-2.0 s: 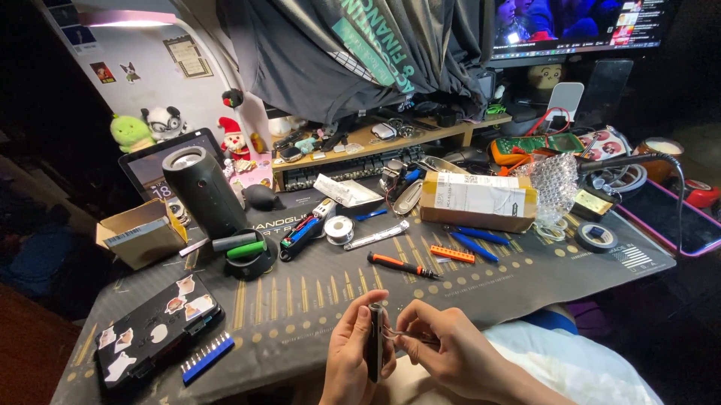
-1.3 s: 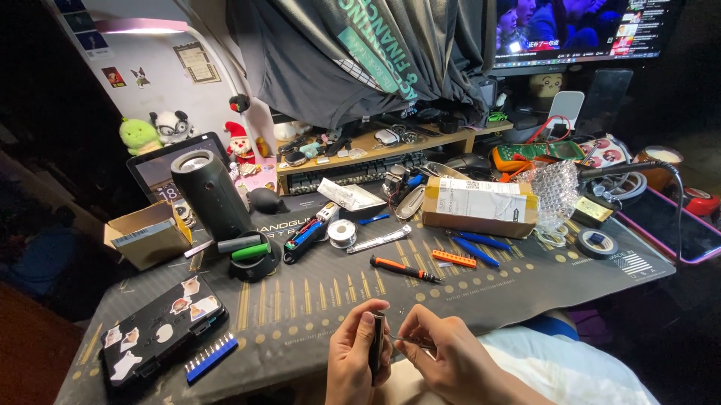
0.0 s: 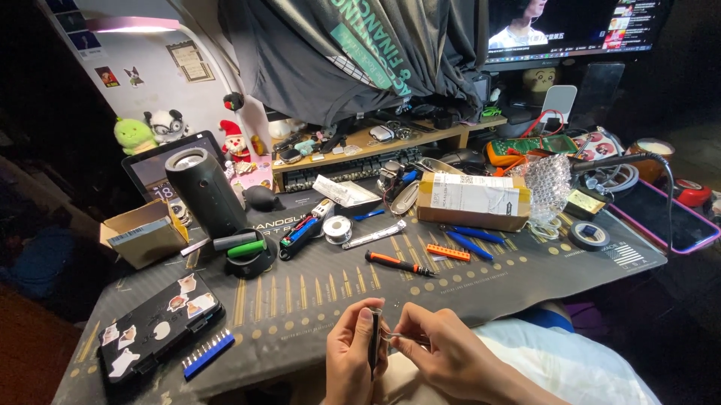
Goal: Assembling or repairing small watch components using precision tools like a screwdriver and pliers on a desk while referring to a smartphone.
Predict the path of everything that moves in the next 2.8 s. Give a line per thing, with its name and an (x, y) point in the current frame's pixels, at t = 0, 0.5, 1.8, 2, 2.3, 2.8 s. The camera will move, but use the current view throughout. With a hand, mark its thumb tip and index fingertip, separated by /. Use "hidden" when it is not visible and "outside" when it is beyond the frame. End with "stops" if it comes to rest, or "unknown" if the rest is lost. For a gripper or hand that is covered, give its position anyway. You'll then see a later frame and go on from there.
black device outer shell: (374, 343) (372, 340) (370, 339) (369, 337) (367, 336) (377, 384)
left hand: (367, 311)/(383, 304) (365, 309)/(381, 303) (357, 308)/(374, 300) (356, 307)/(371, 299) (354, 309)/(370, 299) (372, 389)/(396, 380)
right hand: (391, 342)/(401, 348) (391, 342)/(400, 343) (386, 336)/(391, 338) (384, 334)/(391, 337) (383, 335)/(391, 337) (418, 396)/(402, 384)

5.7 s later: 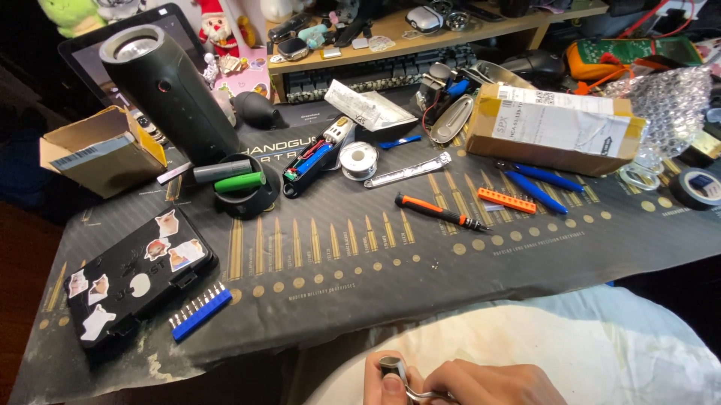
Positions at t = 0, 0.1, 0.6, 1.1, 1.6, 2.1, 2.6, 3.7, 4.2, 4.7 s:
black device outer shell: (393, 375) (390, 375) (386, 377) (376, 382) (385, 388) (392, 391) (393, 381) (377, 363) (366, 333) (373, 323)
curved metal tweezers: (430, 396) (430, 395) (424, 397) (428, 385) (432, 374) (433, 370) (433, 374) (432, 284) (401, 248) (412, 247)
left hand: (391, 372)/(403, 386) (389, 375)/(402, 382) (383, 374)/(396, 385) (355, 371)/(385, 381) (368, 364)/(395, 370) (367, 362)/(400, 374) (374, 354)/(400, 368) (412, 365)/(399, 326) (385, 339)/(372, 310) (376, 327)/(374, 300)

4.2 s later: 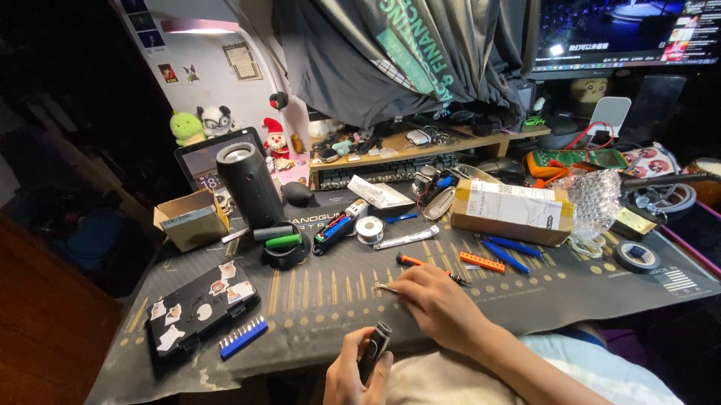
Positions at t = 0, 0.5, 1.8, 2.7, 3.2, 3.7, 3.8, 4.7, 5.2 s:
black device outer shell: (373, 352) (378, 339) (351, 309) (325, 306) stops
inner device module with battery: hidden hidden (375, 296) (347, 291) (349, 292) stops
left hand: (388, 356)/(379, 335) (381, 344)/(379, 319) (357, 319)/(357, 296) (330, 315)/(330, 295) stops
right hand: (405, 298)/(388, 289) (394, 314)/(403, 328) (409, 367)/(426, 367) (414, 224)/(401, 219) (414, 229)/(401, 220) (422, 220)/(409, 212) (425, 222)/(410, 215) (429, 237)/(409, 226) (404, 229)/(404, 231)

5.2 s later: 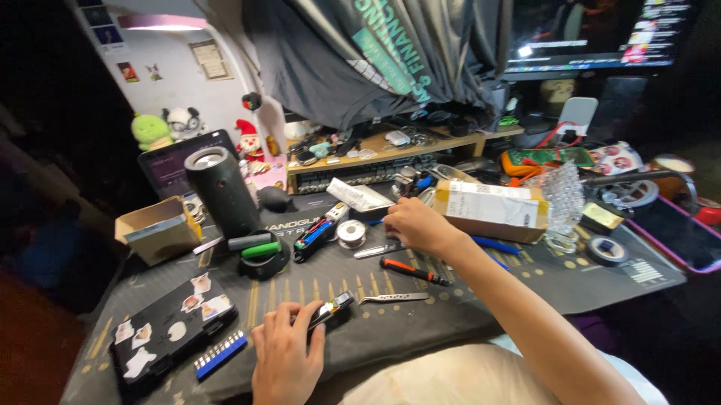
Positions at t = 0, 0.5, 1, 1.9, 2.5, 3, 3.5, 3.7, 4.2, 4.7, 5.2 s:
black device outer shell: (317, 316) (319, 314) (319, 314) (320, 314) (318, 313) (319, 314) (322, 313) (322, 315) (326, 321) (329, 327) (317, 327)
inner device module with battery: (340, 300) (341, 300) (341, 300) (341, 299) (341, 298) (342, 300) (345, 297) (346, 300) (356, 309) (360, 314) (379, 306)
left hand: (321, 328)/(320, 305) (321, 327)/(319, 306) (322, 326)/(320, 306) (322, 326)/(321, 306) (322, 327)/(321, 303) (322, 328)/(321, 305) (325, 325)/(322, 303) (325, 327)/(325, 304) (331, 336)/(334, 308) (334, 339)/(338, 315) (323, 339)/(327, 316)
right hand: (389, 232)/(389, 234) (401, 229)/(396, 236) (403, 225)/(403, 231) (402, 251)/(395, 235) (405, 245)/(399, 234) (405, 241)/(399, 237) (395, 243)/(397, 239) (393, 239)/(393, 231) (355, 324)/(353, 304) (361, 325)/(360, 309) (385, 313)/(379, 297)

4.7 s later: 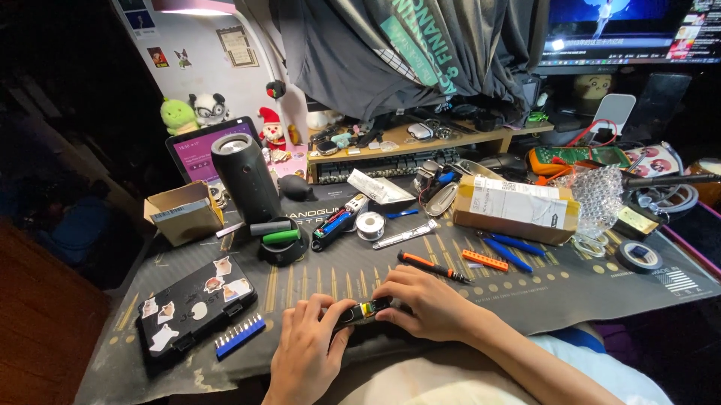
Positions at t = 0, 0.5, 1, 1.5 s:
black device outer shell: (344, 317) (332, 317) (331, 314) (333, 272)
inner device module with battery: (376, 306) (395, 299) stops
left hand: (348, 329)/(353, 306) (338, 328)/(342, 306) (338, 327)/(344, 303) (337, 273)/(338, 272)
right hand: (377, 317)/(376, 301) (401, 307)/(396, 291) (399, 315)/(396, 296) (404, 314)/(400, 297)

